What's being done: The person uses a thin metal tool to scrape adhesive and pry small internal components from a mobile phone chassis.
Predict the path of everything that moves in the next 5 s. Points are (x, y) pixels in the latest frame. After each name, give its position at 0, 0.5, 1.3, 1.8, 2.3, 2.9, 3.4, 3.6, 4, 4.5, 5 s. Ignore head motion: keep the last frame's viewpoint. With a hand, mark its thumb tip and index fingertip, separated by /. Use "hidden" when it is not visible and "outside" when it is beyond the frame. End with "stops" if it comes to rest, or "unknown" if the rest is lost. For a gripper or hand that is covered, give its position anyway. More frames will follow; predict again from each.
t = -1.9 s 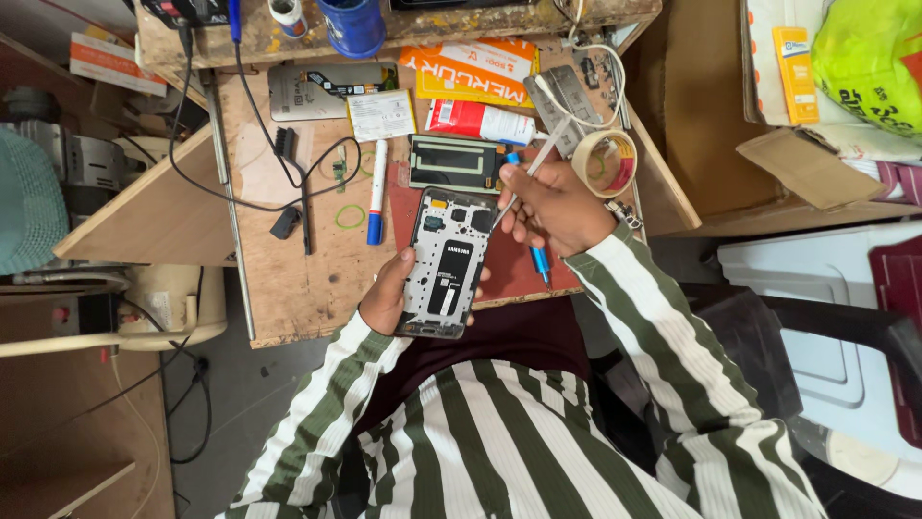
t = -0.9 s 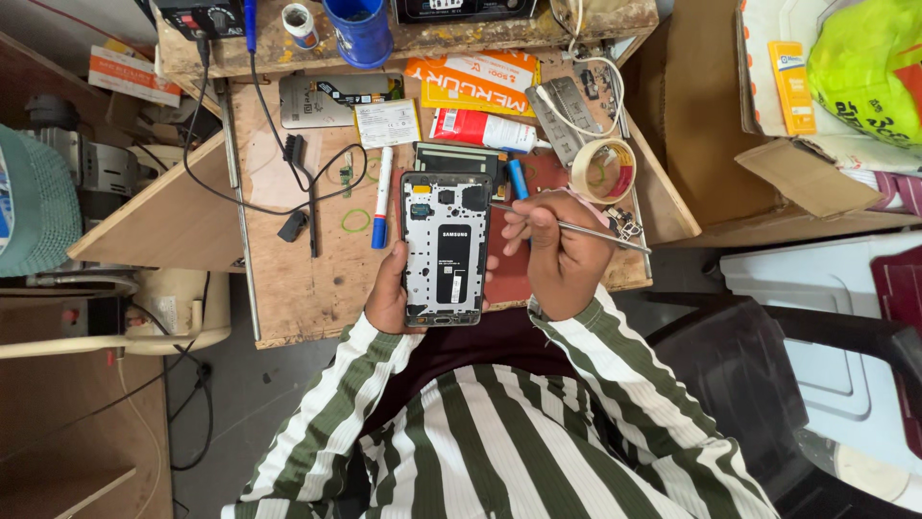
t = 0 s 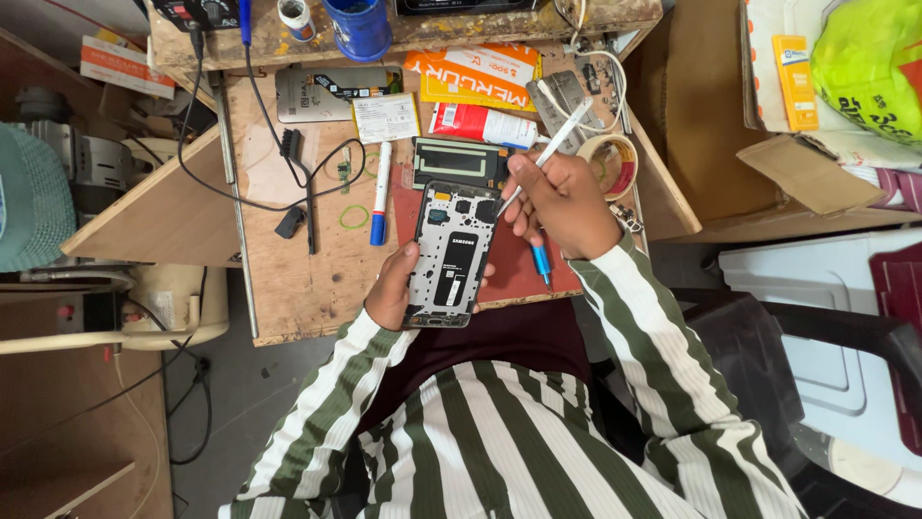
Samsung phone chassis: (451, 255) (449, 253) (450, 249) (446, 256) (437, 248) (446, 259) (439, 252) (437, 249) (432, 251) (430, 240) (437, 253)
thin metal tweezers: (545, 156) (545, 162) (561, 197) (614, 175) (563, 235) (556, 167) (555, 175) (559, 180) (549, 206) (545, 185) (553, 198)
left hand: (411, 239)/(467, 241) (404, 236)/(468, 239) (401, 235)/(476, 239) (395, 237)/(471, 239) (383, 233)/(462, 228) (397, 244)/(458, 234) (387, 236)/(458, 237) (384, 234)/(459, 232) (380, 238)/(452, 232) (375, 228)/(456, 227) (382, 234)/(462, 231)
right hand: (518, 161)/(511, 196) (521, 161)/(507, 194) (546, 184)/(512, 198) (606, 163)/(564, 184) (533, 217)/(512, 212) (526, 168)/(513, 205) (535, 168)/(512, 199) (541, 169)/(511, 198) (549, 188)/(513, 209) (543, 169)/(513, 194) (554, 181)/(521, 209)

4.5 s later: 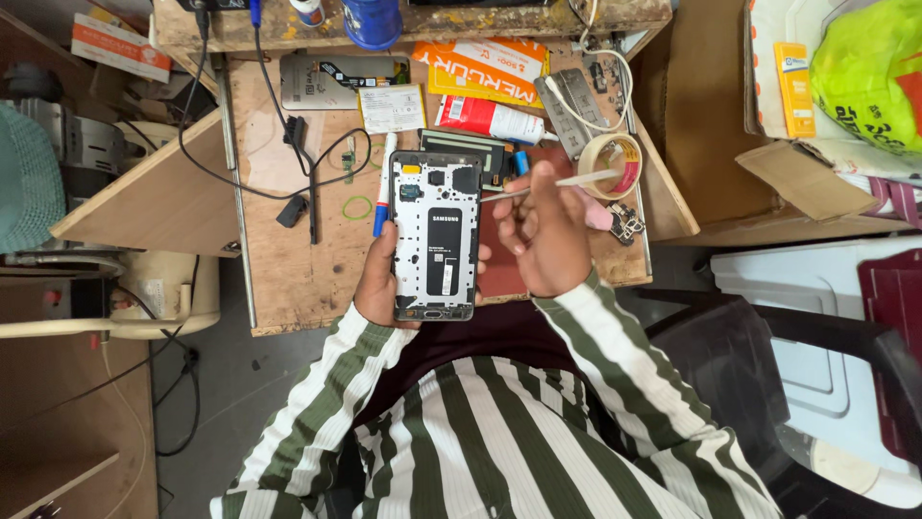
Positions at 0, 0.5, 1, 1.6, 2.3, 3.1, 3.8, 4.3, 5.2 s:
Samsung phone chassis: (435, 236) (443, 249) (433, 241) (429, 237) (426, 241) (438, 241) (443, 245) (429, 240) (395, 216)
thin metal tweezers: (552, 185) (559, 197) (570, 216) (547, 282) (554, 254) (567, 237) (561, 227) (572, 228) (548, 308)
left hand: (382, 222)/(461, 223) (388, 228)/(467, 228) (377, 223)/(460, 225) (377, 233)/(445, 224) (373, 227)/(453, 229) (387, 241)/(446, 224) (405, 258)/(449, 235) (378, 230)/(457, 224) (339, 220)/(424, 197)
right hand: (550, 168)/(520, 192) (561, 180)/(526, 207) (576, 200)/(540, 219) (513, 256)/(500, 247) (524, 251)/(499, 245) (553, 224)/(520, 226) (543, 214)/(507, 244) (567, 218)/(528, 238) (495, 299)/(495, 292)

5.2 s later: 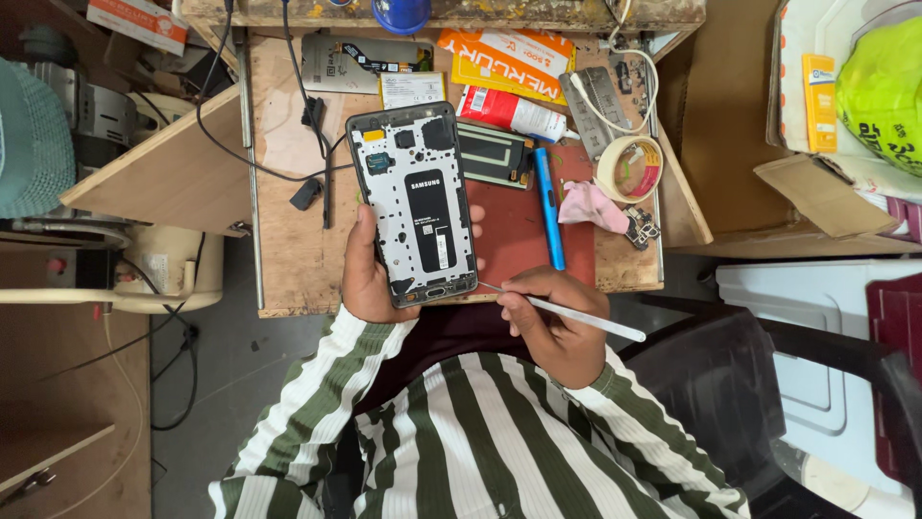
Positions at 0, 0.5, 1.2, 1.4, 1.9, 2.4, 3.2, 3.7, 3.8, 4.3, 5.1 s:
Samsung phone chassis: (413, 205) (419, 207) (422, 210) (446, 217) (431, 207) (411, 201) (411, 203) (412, 203) (408, 202) (418, 202) (403, 195)
thin metal tweezers: (563, 310) (540, 331) (518, 348) (497, 304) (546, 280) (548, 288) (532, 309) (518, 329) (531, 324) (523, 281) (538, 267)
left hand: (357, 205)/(443, 187) (368, 216)/(444, 187) (375, 231)/(439, 193) (404, 238)/(453, 200) (383, 218)/(444, 190) (358, 205)/(433, 180) (360, 203)/(433, 178) (357, 200)/(433, 175) (356, 202)/(429, 175) (369, 203)/(439, 181) (347, 193)/(430, 175)
right hand: (510, 297)/(509, 290) (495, 298)/(503, 290) (491, 322)/(489, 301) (485, 316)/(483, 300) (499, 266)/(497, 278) (506, 267)/(499, 272) (499, 284)/(487, 286) (490, 289)/(483, 287) (497, 290)/(492, 290) (481, 272)/(483, 276) (494, 264)/(483, 270)

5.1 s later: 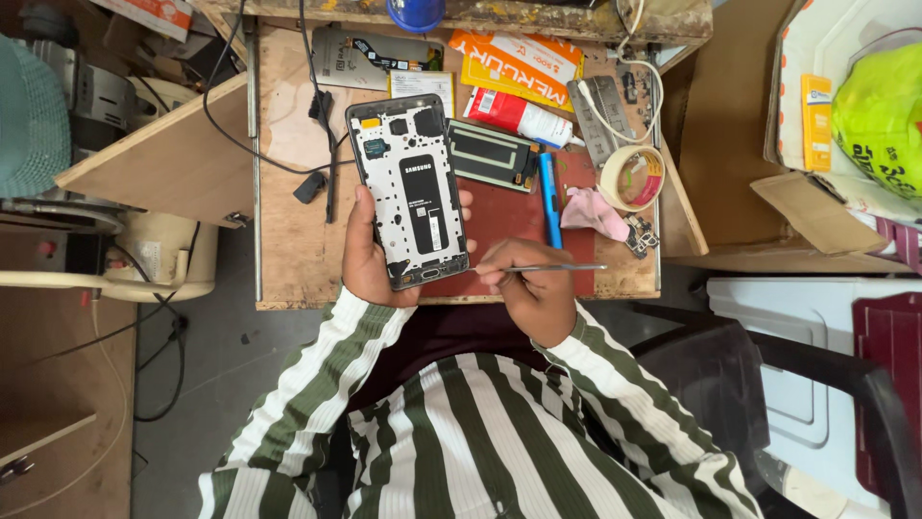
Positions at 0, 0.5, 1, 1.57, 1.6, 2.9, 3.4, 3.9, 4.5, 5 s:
Samsung phone chassis: (409, 192) (412, 192) (460, 168) (451, 160) (451, 160) (460, 194) (462, 203) (474, 217) (474, 223) (478, 239)
thin metal tweezers: (539, 268) (547, 287) (547, 257) (534, 202) (533, 202) (579, 233) (588, 215) (620, 142) (583, 148) (608, 208)
left hand: (354, 187)/(437, 173) (356, 189)/(438, 171) (409, 164)/(474, 151) (404, 148)/(475, 149) (402, 149)/(476, 150) (412, 194)/(455, 167) (414, 201)/(466, 173) (422, 206)/(490, 207) (421, 204)/(493, 210) (421, 216)/(502, 219)
right hand: (495, 264)/(485, 270) (501, 274)/(491, 275) (502, 243)/(505, 252) (492, 222)/(511, 234) (492, 222)/(509, 234) (530, 196)/(531, 195) (540, 180)/(542, 181) (555, 148)/(555, 162) (549, 152)/(547, 166) (562, 195)/(553, 197)

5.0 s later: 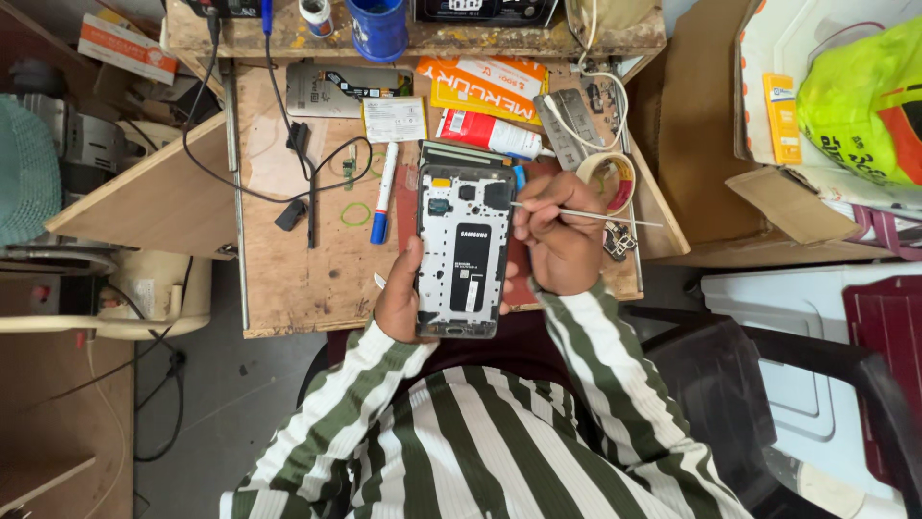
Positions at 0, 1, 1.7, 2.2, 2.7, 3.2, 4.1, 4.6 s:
Samsung phone chassis: (464, 252) (458, 239) (463, 245) (463, 237) (463, 238) (454, 242) (468, 246) (425, 255)
thin metal tweezers: (586, 215) (552, 216) (560, 221) (553, 216) (554, 216) (556, 233) (553, 232) (595, 214)
left hand: (407, 233)/(487, 231) (409, 220)/(473, 224) (415, 219)/(484, 231) (415, 220)/(477, 230) (412, 221)/(481, 231) (414, 219)/(469, 238) (416, 228)/(489, 239) (380, 233)/(445, 252)
right hand: (541, 204)/(533, 207) (520, 208)/(523, 199) (524, 215)/(523, 214) (526, 196)/(524, 192) (522, 193)/(518, 190) (536, 220)/(533, 213) (522, 205)/(518, 213) (577, 200)/(570, 193)

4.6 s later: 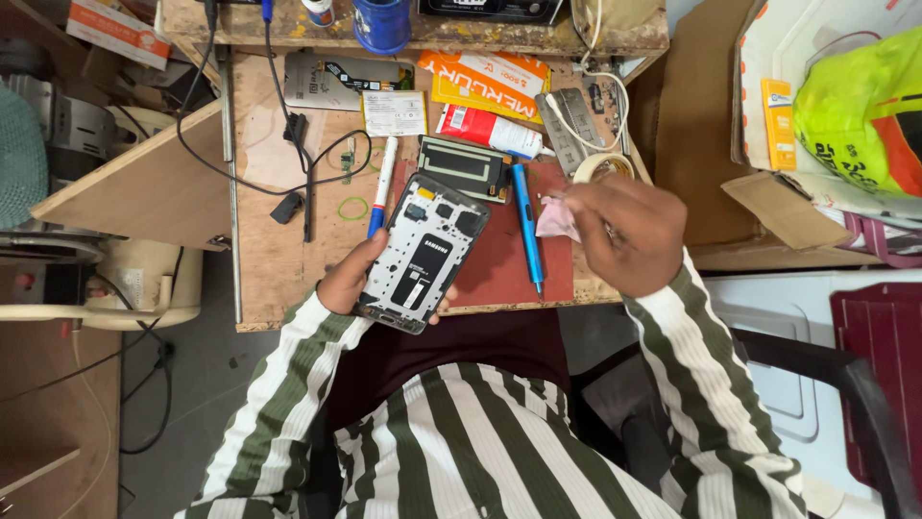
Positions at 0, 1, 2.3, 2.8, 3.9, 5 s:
Samsung phone chassis: (422, 252) (421, 236) (437, 247) (442, 253) (455, 263) (464, 273)
thin metal tweezers: (594, 213) (496, 239) (529, 225) (518, 232) (525, 244) (531, 248)
left hand: (378, 228)/(442, 249) (401, 237)/(433, 220) (433, 274)/(444, 222) (434, 282)/(450, 233) (407, 245)/(475, 269) (412, 251)/(482, 272)
right hand: (576, 199)/(569, 192) (496, 218)/(492, 207) (511, 222)/(511, 213) (502, 232)/(510, 224) (509, 229)/(510, 214) (520, 234)/(518, 213)

